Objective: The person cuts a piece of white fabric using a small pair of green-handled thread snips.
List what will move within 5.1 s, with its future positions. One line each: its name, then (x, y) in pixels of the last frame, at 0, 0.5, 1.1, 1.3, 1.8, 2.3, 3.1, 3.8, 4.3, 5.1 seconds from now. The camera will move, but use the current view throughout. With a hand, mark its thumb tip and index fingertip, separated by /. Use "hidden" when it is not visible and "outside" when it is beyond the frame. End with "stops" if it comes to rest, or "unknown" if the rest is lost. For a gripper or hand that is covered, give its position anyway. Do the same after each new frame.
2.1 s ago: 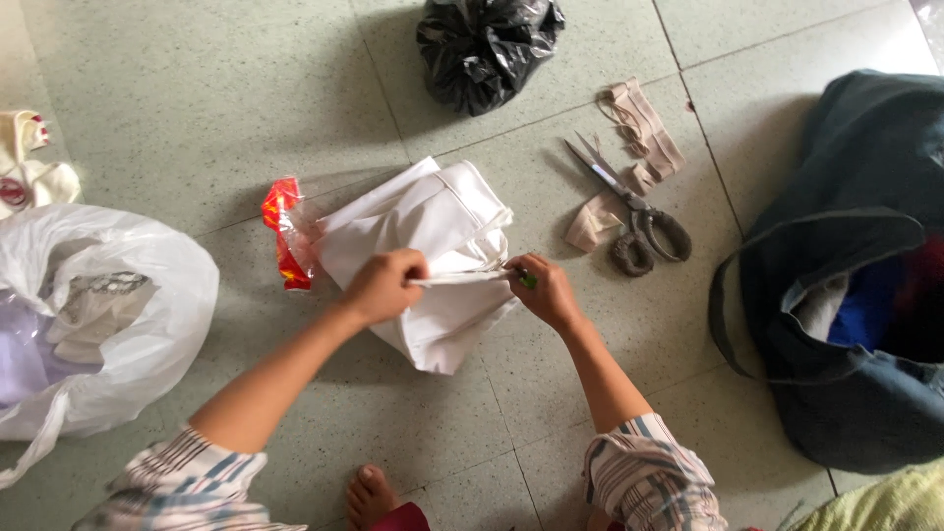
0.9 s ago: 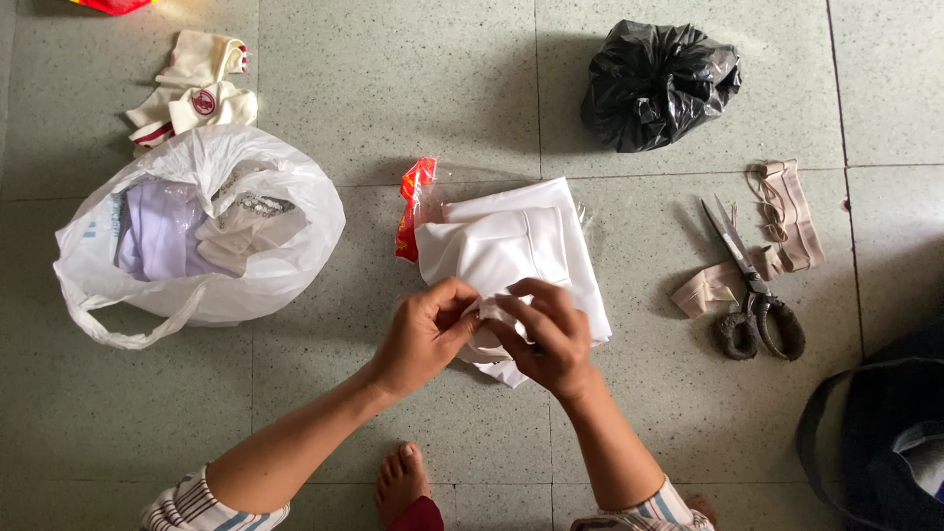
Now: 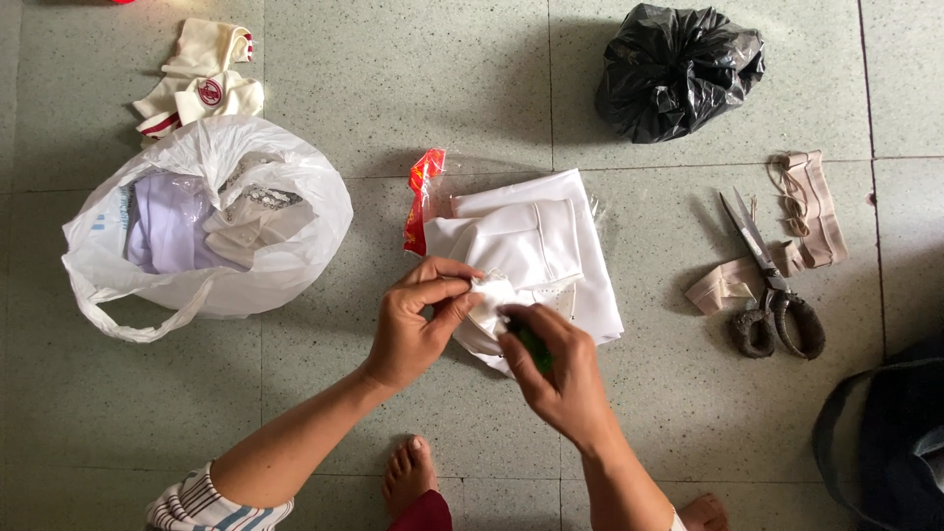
green-handled thread snips: (528, 342) (518, 331) (518, 328) (515, 329) (513, 329) (516, 326) (517, 325) (520, 320) (550, 319) (532, 336)
left hand: (478, 297)/(480, 294) (489, 305)/(496, 303) (487, 318)/(499, 324) (489, 317)/(495, 320) (486, 315)/(497, 319) (492, 312)/(499, 312) (492, 320)/(499, 328) (494, 310)/(502, 315) (497, 313)/(502, 322) (495, 295)/(498, 299)
right hand: (500, 330)/(497, 311) (495, 319)/(486, 312) (496, 328)/(489, 333) (493, 327)/(491, 335) (494, 329)/(492, 339) (494, 324)/(489, 325) (501, 327)/(497, 334) (505, 321)/(503, 334) (513, 299)/(514, 305) (504, 330)/(507, 310)

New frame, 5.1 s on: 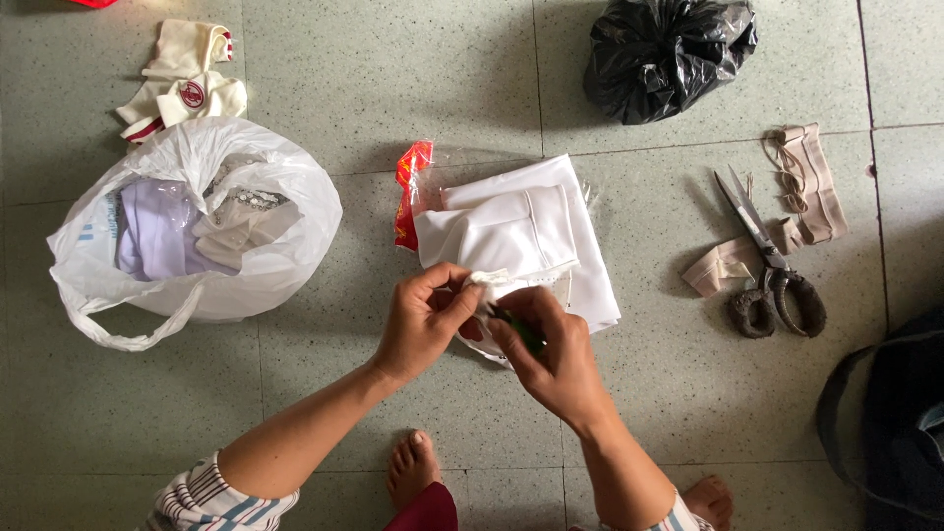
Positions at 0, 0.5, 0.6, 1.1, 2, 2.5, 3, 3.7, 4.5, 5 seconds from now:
left hand: (483, 290)/(487, 293) (485, 297)/(486, 303) (485, 298)/(487, 307) (485, 303)/(490, 307) (484, 318)/(497, 317) (482, 296)/(489, 294) (484, 305)/(487, 302) (482, 302)/(483, 302) (473, 310)/(488, 308) (480, 316)/(487, 315)
right hand: (493, 325)/(496, 304) (494, 309)/(501, 298) (495, 305)/(500, 295) (499, 309)/(504, 300) (510, 300)/(514, 293) (493, 304)/(500, 294) (498, 301)/(506, 291) (497, 306)/(506, 298) (494, 320)/(507, 312) (492, 316)/(505, 305)

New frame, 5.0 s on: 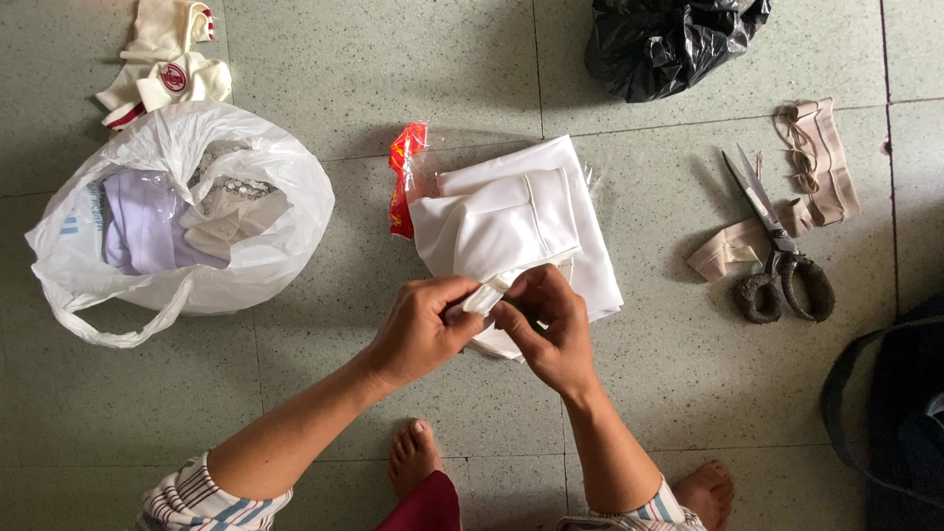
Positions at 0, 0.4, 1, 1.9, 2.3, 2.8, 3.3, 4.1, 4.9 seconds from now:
left hand: (479, 306)/(486, 306) (475, 303)/(485, 294) (480, 295)/(491, 286) (474, 297)/(476, 294) (476, 300)/(479, 297) (479, 307)/(480, 306) (474, 300)/(483, 298) (482, 305)/(490, 290) (486, 321)/(480, 313)
right hand: (491, 307)/(505, 295) (493, 309)/(507, 300) (488, 302)/(506, 296) (488, 312)/(502, 304) (492, 307)/(505, 300) (499, 308)/(511, 303) stops

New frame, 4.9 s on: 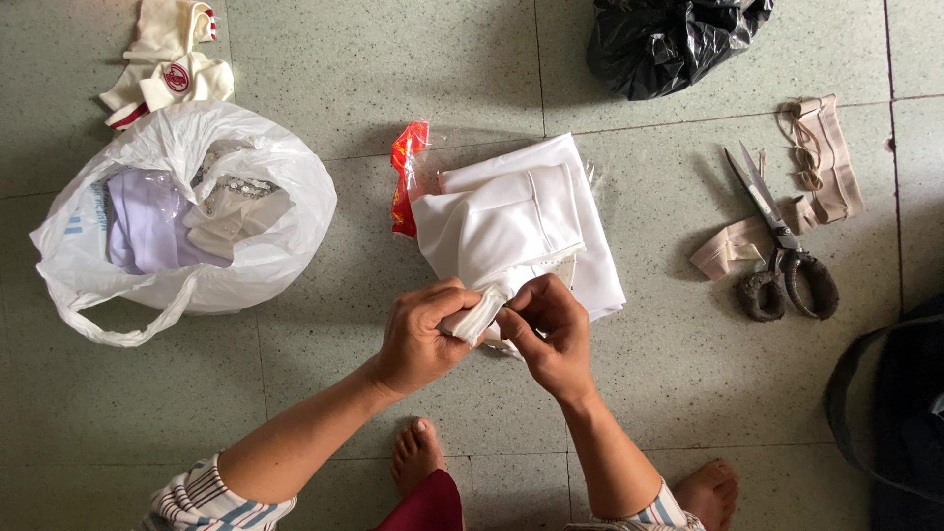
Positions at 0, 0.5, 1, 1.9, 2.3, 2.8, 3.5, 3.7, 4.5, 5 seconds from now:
green-handled thread snips: (527, 323) (519, 329) (520, 324) (524, 325) (527, 327) (529, 320) (550, 287) (541, 289) (520, 303) (552, 292)
left hand: (487, 320)/(481, 312) (467, 290)/(472, 293) (479, 310)/(479, 297) (480, 316)/(483, 307) (482, 320)/(485, 309) (489, 323)/(481, 318) (453, 279)/(457, 319) (444, 277)/(447, 317) (429, 251)/(451, 267) (470, 307)/(484, 261)
right hand: (497, 313)/(511, 309) (496, 326)/(507, 318) (493, 316)/(507, 312) (495, 321)/(507, 314) (500, 324)/(512, 315) (498, 312)/(511, 305) (510, 279)/(503, 285) (489, 294)/(486, 277) (466, 315)/(488, 258) (511, 288)/(515, 304)

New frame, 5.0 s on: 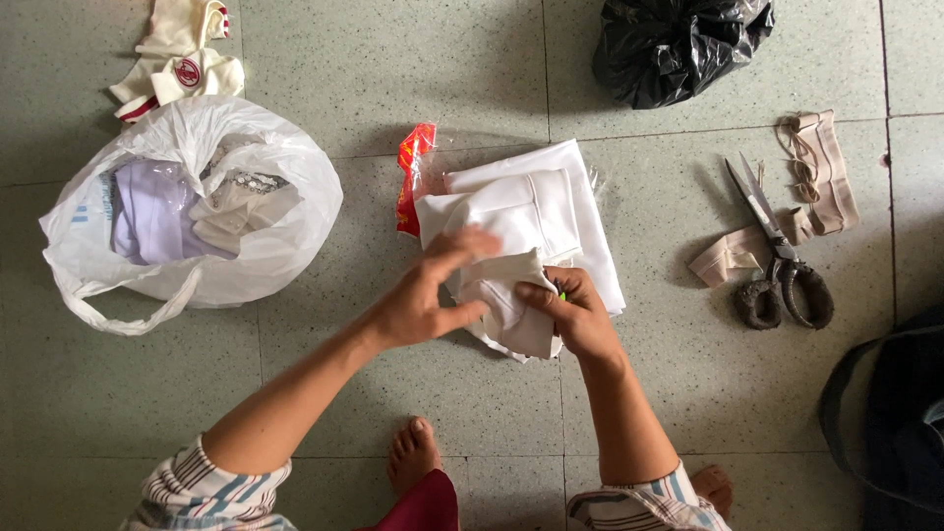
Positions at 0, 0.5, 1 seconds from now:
white fabric garment: (501, 265) (500, 270) (492, 226)
left hand: (479, 307)/(493, 262) (476, 262)/(474, 272) (476, 214)/(465, 226)
right hand: (519, 289)/(523, 305) (506, 296)/(515, 299) (541, 297)/(538, 276)

